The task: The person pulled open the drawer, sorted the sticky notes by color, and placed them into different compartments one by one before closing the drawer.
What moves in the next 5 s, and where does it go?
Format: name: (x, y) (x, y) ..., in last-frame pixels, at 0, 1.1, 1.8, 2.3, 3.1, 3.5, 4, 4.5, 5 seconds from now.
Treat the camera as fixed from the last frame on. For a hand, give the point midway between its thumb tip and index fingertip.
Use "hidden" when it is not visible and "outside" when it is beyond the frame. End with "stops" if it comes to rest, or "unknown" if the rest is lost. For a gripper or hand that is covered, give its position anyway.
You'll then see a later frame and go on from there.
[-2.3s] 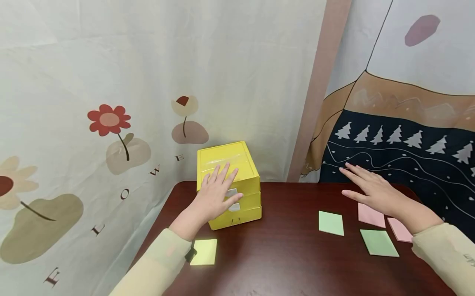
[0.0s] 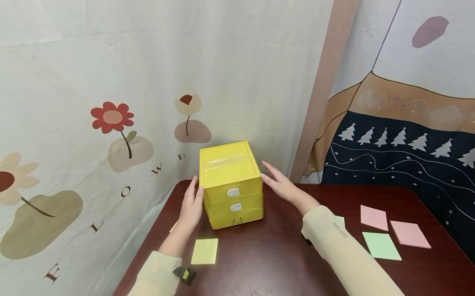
yellow drawer cabinet: (232, 184) (232, 184) (236, 184) (240, 184) (248, 184) (252, 184) (258, 184) (263, 185) (269, 185)
yellow drawer with white handle: (234, 192) (234, 192) (237, 193) (241, 193) (249, 193) (253, 194) (258, 194) (263, 195) (270, 195)
left hand: (191, 181) (194, 181) (199, 179) (204, 178) (212, 178) (216, 178) (221, 177) (227, 177) (234, 177)
right hand: (255, 168) (249, 168) (254, 170) (259, 171) (268, 171) (272, 172) (278, 173) (285, 173) (292, 174)

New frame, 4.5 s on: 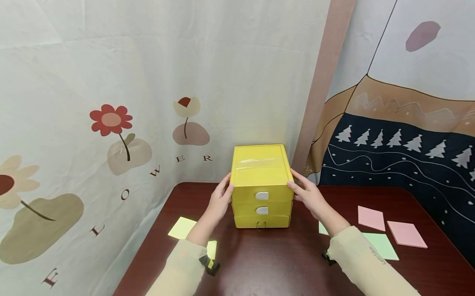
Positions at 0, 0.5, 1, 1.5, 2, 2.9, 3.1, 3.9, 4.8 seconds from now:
yellow drawer cabinet: (261, 186) (268, 186) (274, 186) (280, 187) (285, 187) stops
yellow drawer with white handle: (262, 196) (269, 196) (274, 196) (281, 196) (286, 196) stops
left hand: (226, 178) (232, 178) (238, 178) (244, 178) (250, 177) (250, 177) (250, 177) (254, 181) (281, 196)
right hand: (283, 175) (290, 176) (298, 177) (305, 177) (310, 176) stops

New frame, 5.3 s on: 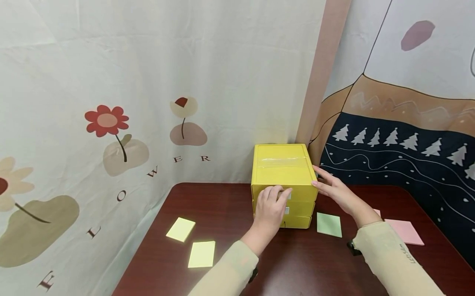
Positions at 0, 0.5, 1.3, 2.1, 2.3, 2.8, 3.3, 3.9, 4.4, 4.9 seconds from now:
yellow drawer with white handle: (285, 195) (285, 195) (285, 196) (286, 199) (286, 200) (287, 202) stops
left hand: (283, 194) (283, 196) (283, 200) (285, 204) (286, 206) (286, 210) (285, 215) (285, 219) (286, 217) (283, 220)

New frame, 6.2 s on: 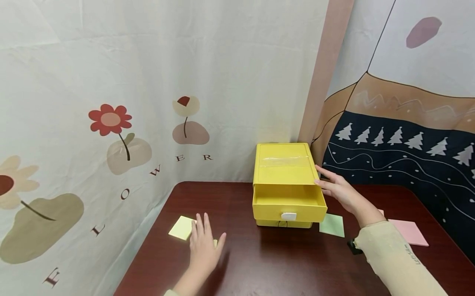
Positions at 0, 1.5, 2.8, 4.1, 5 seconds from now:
yellow sticky note pad: (215, 244) (208, 249) (211, 237) (219, 219) (226, 202)
left hand: (208, 224) (198, 248) (202, 234) (210, 223) (215, 212)

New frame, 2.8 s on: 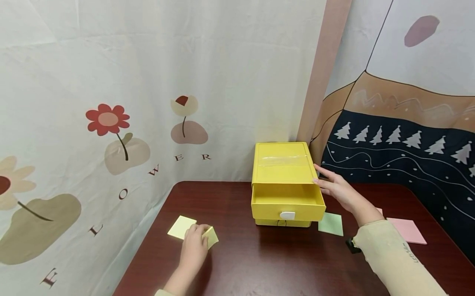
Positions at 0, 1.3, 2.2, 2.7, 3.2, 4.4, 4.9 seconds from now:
yellow sticky note pad: (209, 238) (218, 220) (223, 204) (226, 198) (234, 193) (261, 194) (273, 194)
left hand: (201, 234) (209, 223) (214, 211) (217, 207) (227, 203) (254, 203) (266, 199)

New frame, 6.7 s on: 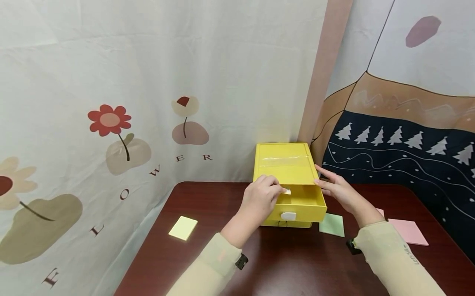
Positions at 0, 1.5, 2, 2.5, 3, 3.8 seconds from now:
left hand: (276, 191) (277, 193) (277, 194) (278, 195) (277, 193) (270, 180)

